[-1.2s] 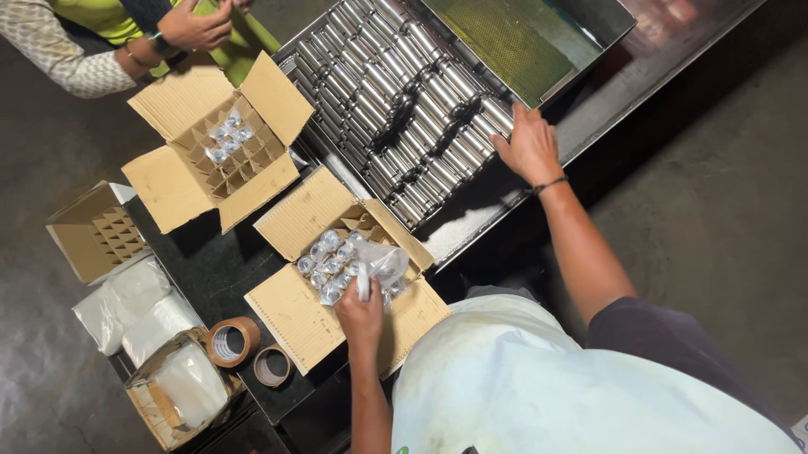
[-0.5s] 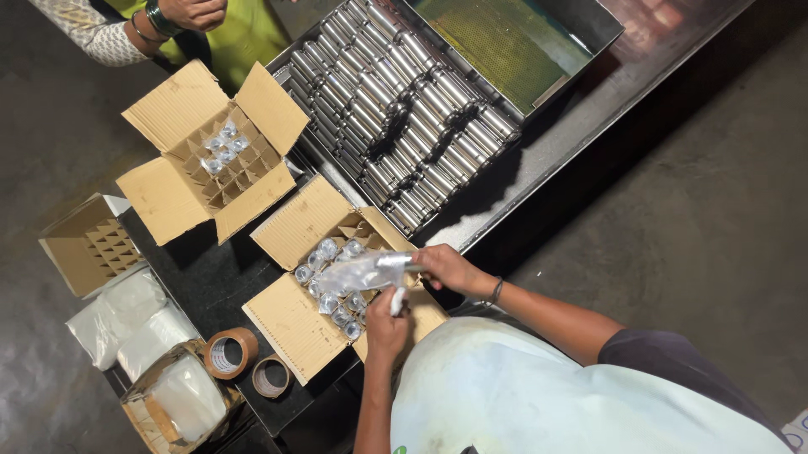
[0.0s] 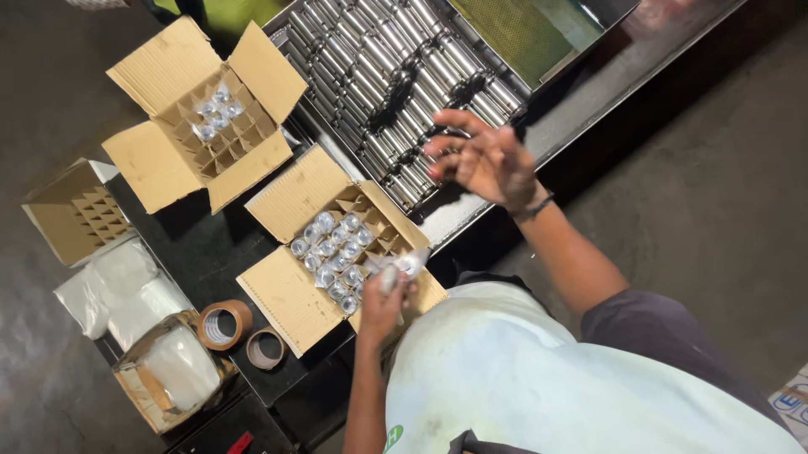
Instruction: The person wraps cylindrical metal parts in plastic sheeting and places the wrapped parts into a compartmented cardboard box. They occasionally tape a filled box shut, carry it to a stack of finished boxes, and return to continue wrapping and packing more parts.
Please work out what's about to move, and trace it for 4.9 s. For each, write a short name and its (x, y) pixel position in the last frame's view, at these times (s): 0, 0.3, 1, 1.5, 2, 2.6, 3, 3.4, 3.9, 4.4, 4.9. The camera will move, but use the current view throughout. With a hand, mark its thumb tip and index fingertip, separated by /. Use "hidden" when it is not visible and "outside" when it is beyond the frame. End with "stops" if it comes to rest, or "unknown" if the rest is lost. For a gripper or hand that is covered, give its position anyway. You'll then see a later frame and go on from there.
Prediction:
shiny metal cylinder: (407, 266) (404, 267) (363, 249) (365, 234) hidden hidden hidden hidden hidden hidden hidden
shiny metal cylinder: hidden hidden hidden hidden hidden (447, 141) (398, 242) (402, 263) (388, 270) stops
small clear plastic bag: (401, 267) (408, 268) (358, 254) (365, 234) hidden hidden hidden hidden hidden hidden hidden
small clear plastic bag: hidden hidden hidden (353, 265) (387, 245) (383, 254) (362, 214) (395, 255) (399, 278) (387, 277) (396, 278)
folded bundle of plastic bags: (388, 281) (370, 288) (361, 328) (377, 292) (365, 257) (360, 255) (363, 267) (367, 283) (374, 288) (361, 291) (375, 290)
left hand: (403, 275)/(407, 280) (389, 276)/(394, 282) (346, 305)/(347, 306) (361, 279)/(362, 267) (374, 260)/(374, 260) (373, 249)/(375, 255) (379, 254)/(385, 253) (379, 259)/(383, 264) (391, 284)/(394, 288) (378, 288)/(382, 292) (390, 286)/(394, 287)
right hand: (477, 142)/(430, 137) (410, 256)/(392, 261) (379, 258)/(367, 235) (374, 270)/(371, 260) (411, 234)/(397, 197) (442, 160)/(451, 155) (409, 246)/(411, 249) (460, 236)/(430, 261) (640, 305)/(512, 302) outside (584, 270)/(560, 268)

